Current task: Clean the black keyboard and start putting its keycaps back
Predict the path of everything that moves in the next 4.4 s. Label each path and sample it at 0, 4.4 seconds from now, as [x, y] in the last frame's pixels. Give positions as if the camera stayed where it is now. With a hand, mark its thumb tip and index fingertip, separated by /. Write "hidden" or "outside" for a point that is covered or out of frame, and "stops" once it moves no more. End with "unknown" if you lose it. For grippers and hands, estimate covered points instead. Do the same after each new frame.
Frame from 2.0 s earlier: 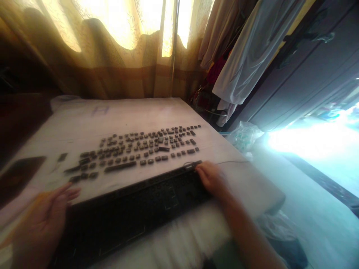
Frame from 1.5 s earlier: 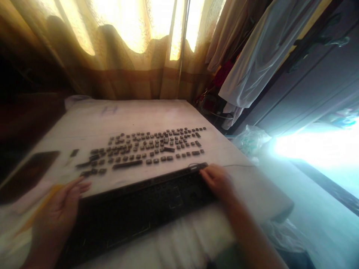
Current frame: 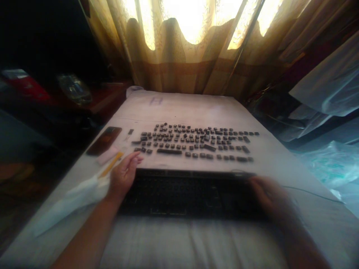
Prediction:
small white cotton swab: [249, 181] [234, 179]
right hand: [252, 182]/[248, 180] [237, 176]/[238, 186]

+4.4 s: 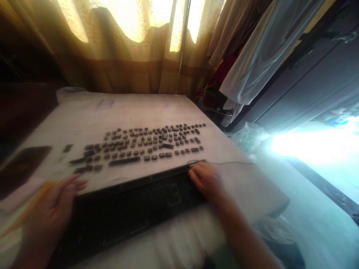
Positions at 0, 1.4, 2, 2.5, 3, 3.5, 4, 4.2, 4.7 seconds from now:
right hand: [191, 169]/[193, 177] [191, 169]/[189, 174] [187, 172]/[187, 177] [185, 170]/[189, 178] [188, 172]/[187, 177] [188, 170]/[188, 177] [186, 167]/[186, 175] [191, 168]/[189, 174] [190, 171]/[189, 176]

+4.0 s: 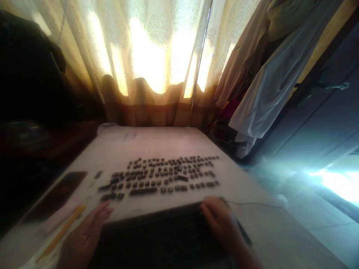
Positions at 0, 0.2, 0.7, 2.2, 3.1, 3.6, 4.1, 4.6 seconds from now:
right hand: [205, 204]/[205, 213] [209, 205]/[208, 212] [209, 209]/[208, 216] [203, 211]/[202, 217] [198, 207]/[203, 219] [199, 209]/[201, 218] [202, 211]/[200, 217] [203, 209]/[200, 214]

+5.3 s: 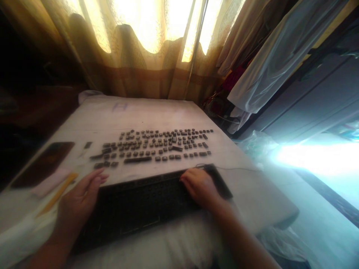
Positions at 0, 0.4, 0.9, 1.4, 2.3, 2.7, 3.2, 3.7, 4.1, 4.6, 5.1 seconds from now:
small white cotton swab: [181, 180] [179, 178] [178, 178] [180, 178] [182, 180] [182, 181] [182, 182] [181, 180] [177, 179] [174, 183] [173, 181]
left hand: [99, 179]/[101, 171] [100, 179]/[102, 170] [100, 179]/[102, 170] [98, 179]/[100, 169] [54, 238]/[52, 212] [48, 232]/[56, 215] [34, 227]/[42, 211] [104, 182]/[108, 171] [95, 171]/[103, 169] [102, 173]/[108, 171] [104, 174]/[109, 172]
right hand: [183, 178]/[182, 181] [180, 176]/[184, 182] [179, 175]/[183, 183] [181, 176]/[185, 181] [182, 179]/[187, 183] [183, 181]/[186, 183] [183, 181]/[185, 182] [184, 176]/[185, 182] [181, 174]/[182, 180] [176, 179]/[176, 184] [174, 178]/[179, 186]

